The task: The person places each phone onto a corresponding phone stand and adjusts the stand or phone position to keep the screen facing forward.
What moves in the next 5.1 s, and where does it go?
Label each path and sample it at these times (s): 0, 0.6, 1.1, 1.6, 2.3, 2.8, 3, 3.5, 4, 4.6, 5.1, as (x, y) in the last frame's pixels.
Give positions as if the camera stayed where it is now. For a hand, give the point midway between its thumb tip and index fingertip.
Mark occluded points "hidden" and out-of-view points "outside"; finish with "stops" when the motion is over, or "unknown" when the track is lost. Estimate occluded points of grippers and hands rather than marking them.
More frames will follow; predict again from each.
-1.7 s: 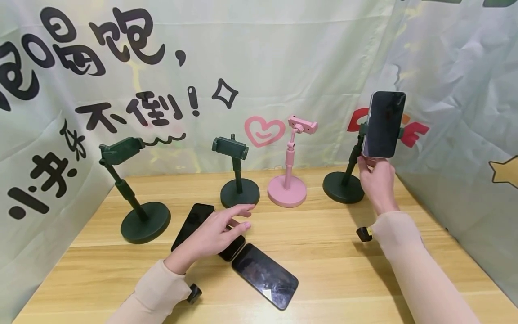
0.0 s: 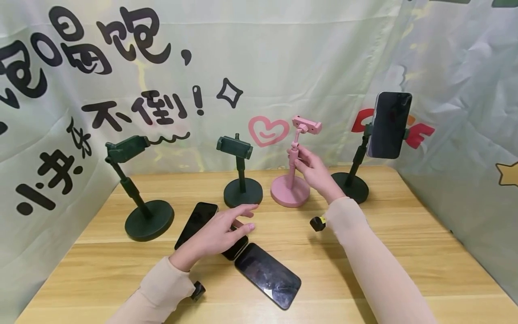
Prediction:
pink phone stand: (292, 166) (292, 169) (291, 174) (289, 182) (282, 193) (279, 197) stops
right hand: (298, 151) (295, 157) (295, 164) (293, 172) (285, 170) (281, 173) (279, 177) (281, 188) (284, 220) (273, 270) (268, 278)

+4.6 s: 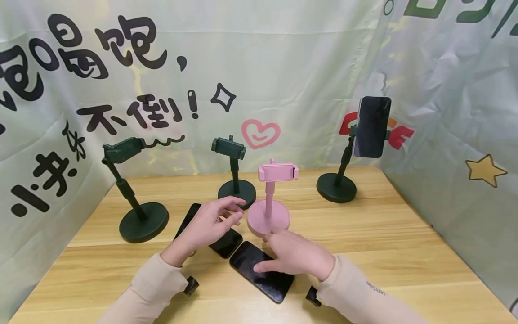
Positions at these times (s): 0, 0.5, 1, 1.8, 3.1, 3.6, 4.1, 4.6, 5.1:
black smartphone: (261, 272) (259, 271) (262, 267) (270, 269) (290, 247) (303, 236) (320, 200) (324, 156) (310, 130)
left hand: (249, 211) (249, 210) (248, 210) (248, 214) (243, 198) (250, 187) (264, 179) (269, 175) (270, 176)
right hand: (266, 265) (262, 273) (259, 263) (267, 260) (290, 245) (300, 232) (323, 196) (327, 154) (316, 127)

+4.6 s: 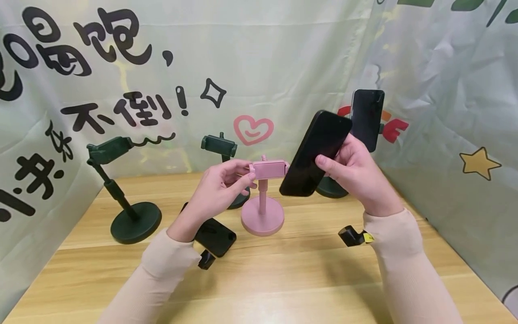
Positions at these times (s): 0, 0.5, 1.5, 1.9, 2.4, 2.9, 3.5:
black smartphone: (315, 153) (301, 127) (285, 136) (286, 137) (283, 140) (276, 148) (276, 154)
right hand: (318, 151) (306, 124) (288, 126) (285, 131) (284, 135) (277, 144) (275, 151)

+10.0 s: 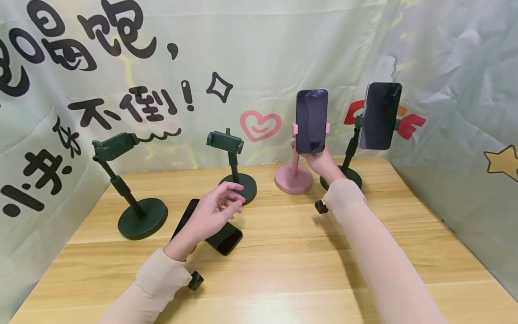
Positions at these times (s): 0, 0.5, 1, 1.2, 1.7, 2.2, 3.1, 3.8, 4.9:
dark green phone stand: (234, 167) (234, 167) (234, 167) (234, 167) (234, 167) (234, 167) (234, 169) (238, 174) (253, 187)
left hand: (247, 197) (244, 196) (236, 193) (231, 190) (222, 181) (217, 177) (223, 185) (227, 194) (240, 207)
right hand: (300, 142) (300, 143) (303, 142) (302, 144) (295, 174) (262, 159) (233, 153) (237, 157) (253, 169)

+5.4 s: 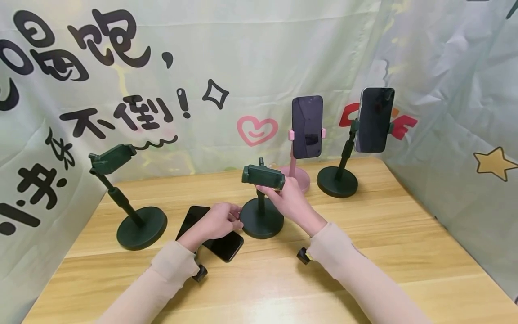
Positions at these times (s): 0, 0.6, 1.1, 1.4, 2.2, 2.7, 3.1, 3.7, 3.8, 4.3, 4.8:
dark green phone stand: (261, 200) (271, 205) stops
left hand: (247, 219) (255, 227) (255, 227) (255, 226) (249, 214) (233, 201) (220, 204) (205, 211) (201, 212) (185, 221) (179, 226)
right hand: (261, 182) (271, 189) (273, 189) (272, 188) (280, 187) (283, 221) (277, 224) (258, 227) (253, 226) (234, 218) (221, 211)

